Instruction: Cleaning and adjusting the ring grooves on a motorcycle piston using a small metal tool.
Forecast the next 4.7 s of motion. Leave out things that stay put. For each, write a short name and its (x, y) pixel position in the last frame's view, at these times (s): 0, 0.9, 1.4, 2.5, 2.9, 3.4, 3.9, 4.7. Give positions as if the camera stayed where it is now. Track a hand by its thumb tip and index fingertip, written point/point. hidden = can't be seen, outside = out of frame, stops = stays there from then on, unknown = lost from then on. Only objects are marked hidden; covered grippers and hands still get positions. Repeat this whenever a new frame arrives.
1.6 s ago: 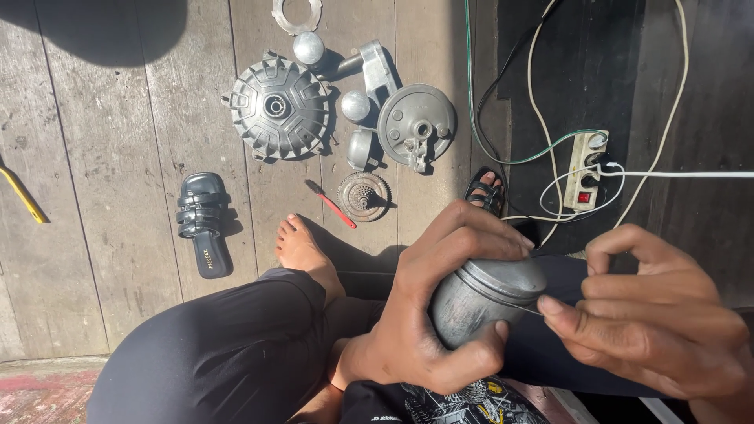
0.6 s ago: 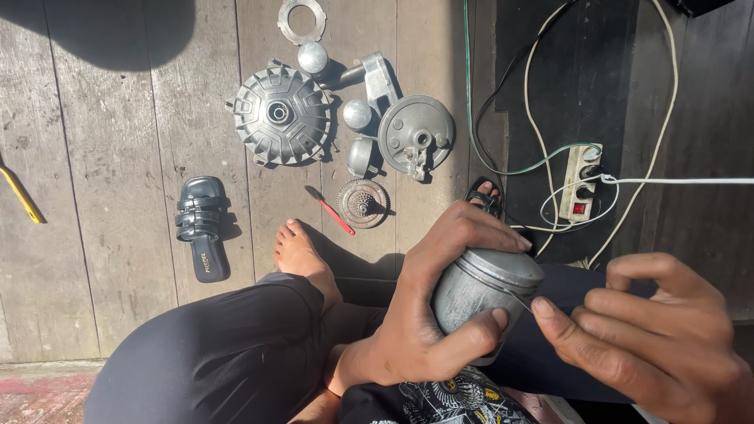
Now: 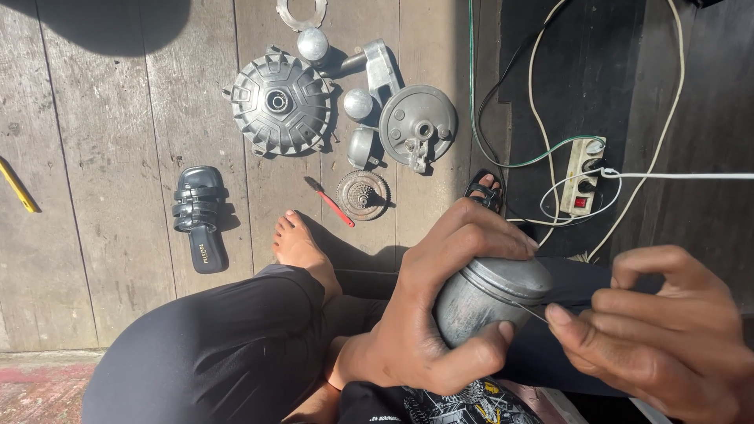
grey metal piston: (490, 299) (494, 300) (495, 299) (495, 299) (489, 302) (493, 327) outside outside
small thin dark blade: (531, 312) (526, 309) (522, 303) (524, 298) (532, 309) (610, 308) outside (629, 241)
left hand: (497, 339)/(527, 263) (503, 336)/(529, 264) (501, 336)/(528, 263) (504, 334)/(530, 260) (500, 339)/(525, 264) (497, 366)/(519, 277) outside outside
right hand: (549, 330)/(560, 326) (536, 365)/(549, 326) (548, 322)/(554, 316) (554, 329)/(547, 307) (561, 328)/(567, 324) (621, 304)/(633, 324) outside (625, 248)/(648, 246)

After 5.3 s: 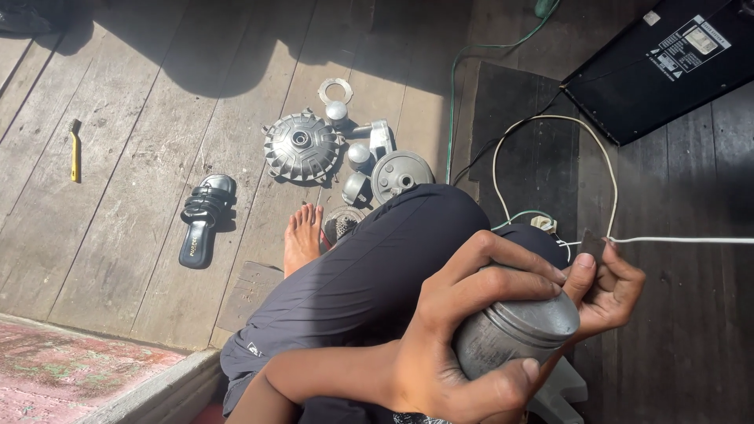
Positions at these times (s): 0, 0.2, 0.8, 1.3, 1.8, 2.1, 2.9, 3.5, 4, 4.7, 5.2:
grey metal piston: (515, 336) (516, 343) (506, 332) (480, 318) (471, 320) (467, 315) (509, 273) (479, 169) (464, 160) (480, 178) (473, 176)
small thin dark blade: (593, 247) (599, 248) (581, 286) (557, 384) (511, 345) (510, 333) (532, 300) (516, 205) (527, 251) (528, 238) (521, 240)
left hand: (523, 374)/(553, 302) (526, 379)/(559, 309) (509, 372)/(545, 304) (491, 345)/(518, 290) (468, 340)/(510, 288) (471, 343)/(502, 286) (521, 304)/(543, 242) (491, 189)/(502, 143) (469, 174)/(490, 139) (484, 188)/(509, 160) (476, 185)/(504, 162)
right hand: (595, 259)/(603, 255) (603, 257)/(611, 258) (584, 296)/(592, 296) (587, 410)/(584, 392) (525, 350)/(520, 357) (528, 326)/(515, 347) (548, 296)/(546, 302) (535, 204)/(526, 213) (536, 253)/(525, 252) (540, 247)/(543, 239) (539, 239)/(534, 246)

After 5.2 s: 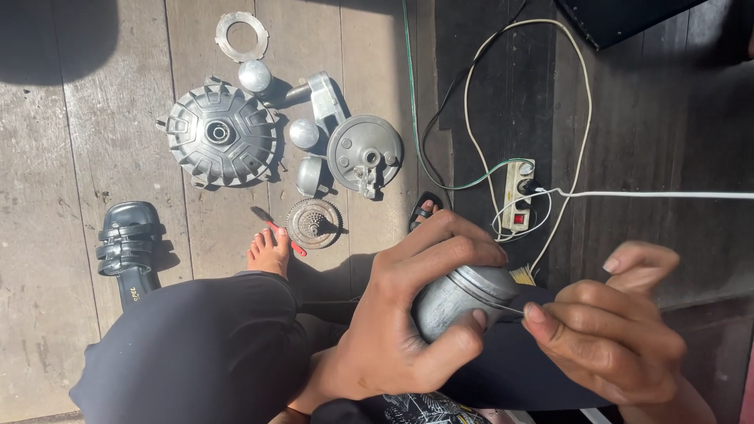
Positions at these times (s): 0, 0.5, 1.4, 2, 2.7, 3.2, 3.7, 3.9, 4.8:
grey metal piston: (463, 303) (466, 305) (466, 312) (464, 311) (469, 324) (468, 319) (471, 317) (467, 318) (464, 312)
small thin dark blade: (510, 310) (516, 320) (522, 333) (523, 332) (532, 352) (528, 341) (525, 339) (524, 333) (519, 327)
left hand: (473, 331)/(504, 273) (471, 336)/(505, 280) (469, 339)/(509, 285) (470, 340)/(506, 288) (463, 343)/(514, 295) (464, 340)/(510, 287) (471, 345)/(514, 284) (470, 342)/(509, 286) (468, 341)/(503, 278)
right hand: (528, 301)/(530, 330) (540, 325)/(540, 346) (527, 353)/(541, 360) (535, 341)/(550, 350) (545, 354)/(550, 373) (540, 340)/(547, 364) (540, 336)/(549, 365) (538, 343)/(550, 351) (535, 334)/(547, 347)

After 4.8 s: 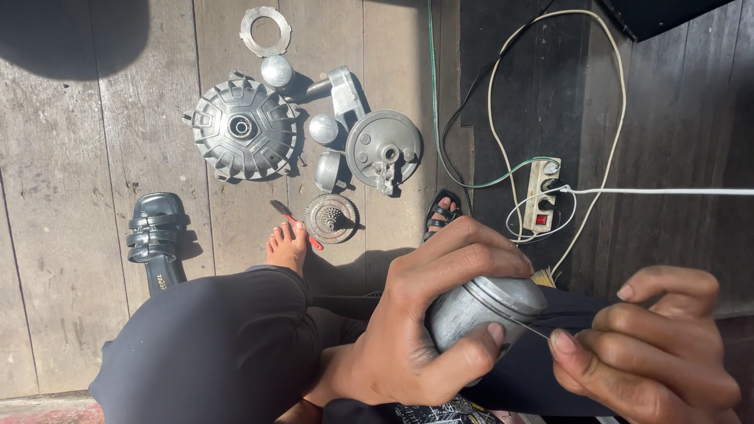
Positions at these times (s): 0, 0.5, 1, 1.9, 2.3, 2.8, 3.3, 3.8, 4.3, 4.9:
small thin dark blade: (536, 331) (541, 333) (541, 333) (542, 331) (554, 337) (541, 330) (544, 334) (549, 340) (549, 340) (540, 328)
right hand: (552, 339)/(564, 354) (555, 352)/(566, 355) (550, 353)/(564, 355) (556, 347)/(571, 349) (564, 355)/(575, 350) (551, 347)/(563, 347) (556, 353)/(568, 352) (554, 353)/(576, 357) (557, 345)/(568, 360) (546, 347)/(566, 350)

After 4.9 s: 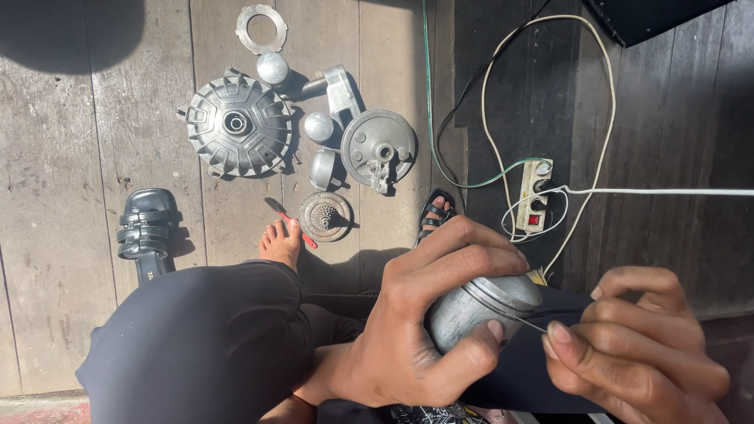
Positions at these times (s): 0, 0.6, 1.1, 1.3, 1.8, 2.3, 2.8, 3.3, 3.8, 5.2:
grey metal piston: (482, 314) (483, 312) (485, 330) (494, 350) (491, 355) (500, 345) (509, 346) (523, 354) (527, 368) (496, 299)
small thin dark blade: (534, 326) (531, 323) (545, 334) (594, 329) (608, 304) (598, 282) (593, 277) (587, 276) (577, 275) (530, 325)
left hand: (486, 341)/(521, 279) (487, 336)/(521, 279) (486, 354)/(531, 287) (482, 369)/(542, 312) (482, 377)/(544, 317) (499, 380)/(547, 310) (513, 392)/(554, 318) (534, 410)/(566, 337) (559, 406)/(572, 344) (503, 330)/(533, 265)
right hand: (539, 346)/(559, 348) (540, 341)/(553, 343) (558, 346)/(579, 332) (580, 349)/(610, 306) (583, 319)/(610, 279) (576, 292)/(611, 265) (574, 289)/(618, 260) (572, 285)/(610, 258) (565, 287)/(602, 263) (539, 326)/(557, 351)

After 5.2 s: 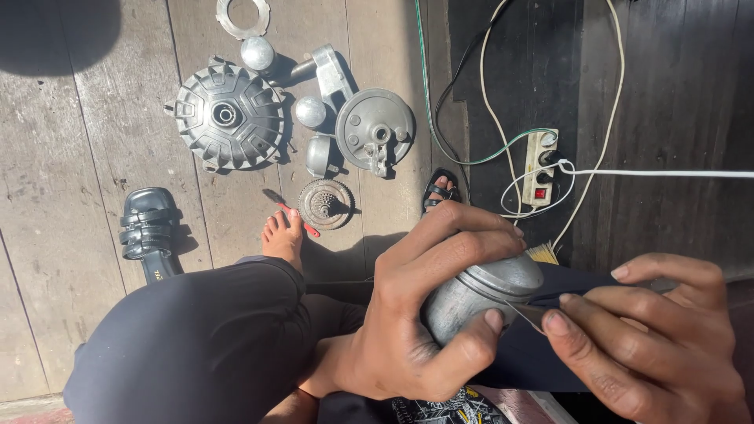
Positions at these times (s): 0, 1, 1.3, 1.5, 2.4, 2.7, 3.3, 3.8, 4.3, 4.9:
grey metal piston: (479, 297) (476, 295) (478, 302) (479, 311) (517, 307) (493, 318) (490, 328) (487, 331) (491, 336) (491, 338)
small thin dark blade: (530, 316) (523, 304) (513, 299) (523, 315) hidden hidden (526, 309) (520, 313) (518, 312) (524, 305)
left hand: (486, 331)/(520, 258) (484, 319)/(514, 255) (484, 332)/(517, 267) (484, 339)/(522, 271) (516, 335)/(515, 227) (507, 348)/(526, 250) (493, 370)/(536, 291) (491, 372)/(532, 291) (500, 379)/(535, 294) (504, 378)/(537, 293)
right hand: (540, 316)/(557, 344) (535, 300)/(539, 331) (530, 313)/(543, 312) (534, 312)/(547, 341) (541, 295)/(535, 283) (532, 285)/(540, 286) (538, 323)/(557, 338) (535, 313)/(555, 341) (540, 317)/(552, 337) (538, 312)/(555, 324)

